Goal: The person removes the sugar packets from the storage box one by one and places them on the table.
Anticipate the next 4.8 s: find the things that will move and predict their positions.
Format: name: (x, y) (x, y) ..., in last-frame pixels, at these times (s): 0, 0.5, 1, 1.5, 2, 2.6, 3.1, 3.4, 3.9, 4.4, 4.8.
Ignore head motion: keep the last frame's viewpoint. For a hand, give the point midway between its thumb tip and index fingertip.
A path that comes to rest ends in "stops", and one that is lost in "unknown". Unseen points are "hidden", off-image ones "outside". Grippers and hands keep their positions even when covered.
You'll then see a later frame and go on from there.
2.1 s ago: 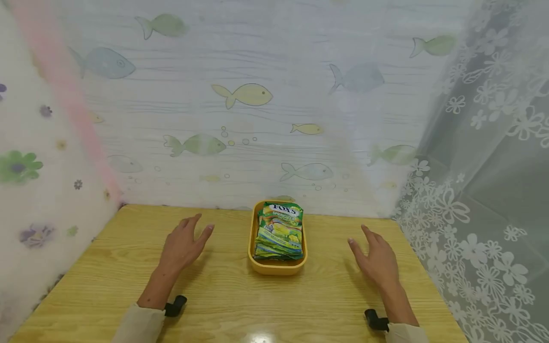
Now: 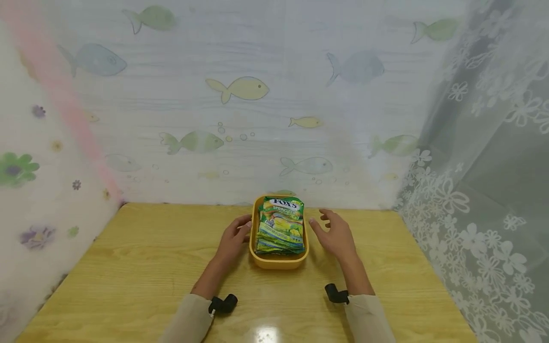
green and yellow Fox's candy packet: (281, 221) (281, 221) (281, 221) (281, 220) (282, 220) (282, 220) (281, 219) (281, 217) (280, 218) (282, 215) (287, 211)
right hand: (312, 215) (306, 213) (303, 214) (294, 214) (294, 215) (294, 220) (292, 218) (290, 216) (291, 215) (295, 209) (303, 205)

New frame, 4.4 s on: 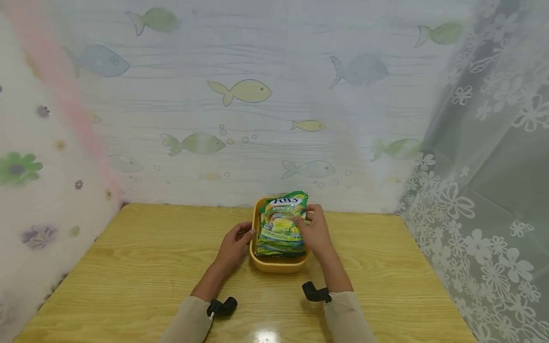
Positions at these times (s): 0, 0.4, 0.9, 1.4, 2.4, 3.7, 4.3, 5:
green and yellow Fox's candy packet: (283, 218) (288, 214) (297, 211) (306, 209) (317, 208) (325, 212) (329, 215) (327, 220)
right hand: (296, 212) (304, 208) (312, 203) (321, 202) (335, 201) (343, 205) (347, 208) (343, 212)

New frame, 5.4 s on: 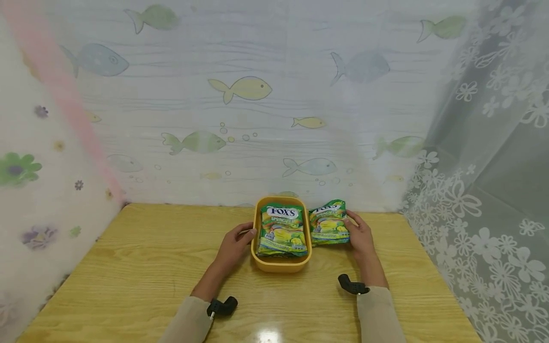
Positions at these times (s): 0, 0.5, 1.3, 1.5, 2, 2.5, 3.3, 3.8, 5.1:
right hand: (344, 214) (345, 216) (346, 221) (349, 221) (350, 214) (349, 204) (337, 201) (328, 201) (300, 209)

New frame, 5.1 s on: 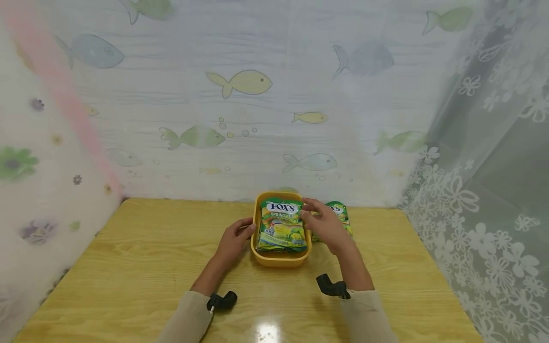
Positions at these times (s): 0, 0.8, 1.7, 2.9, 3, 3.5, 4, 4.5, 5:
right hand: (300, 205) (287, 213) (283, 217) (284, 224) (285, 224) (291, 217) stops

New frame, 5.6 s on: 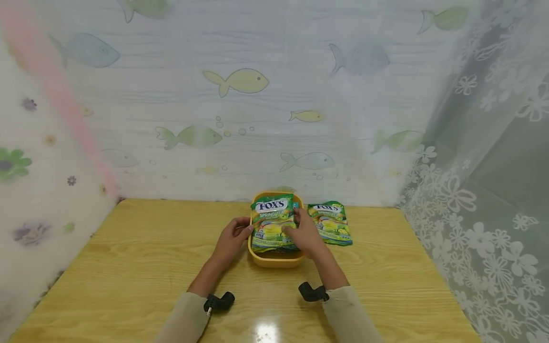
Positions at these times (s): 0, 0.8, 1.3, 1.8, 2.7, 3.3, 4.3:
green and yellow Fox's candy packet: (274, 223) (278, 217) (284, 212) (290, 209) (306, 205) (315, 205) (331, 204)
right hand: (287, 216) (290, 212) (296, 208) (304, 204) (320, 199) (331, 198) (347, 198)

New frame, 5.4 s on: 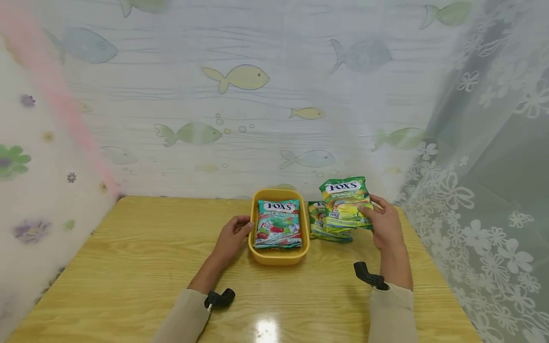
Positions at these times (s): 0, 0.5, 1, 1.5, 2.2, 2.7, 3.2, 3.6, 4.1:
green and yellow Fox's candy packet: (347, 204) (355, 208) (361, 210) (365, 212) (371, 218) (369, 221) stops
right hand: (363, 198) (372, 202) (378, 205) (383, 208) (388, 216) (389, 220) stops

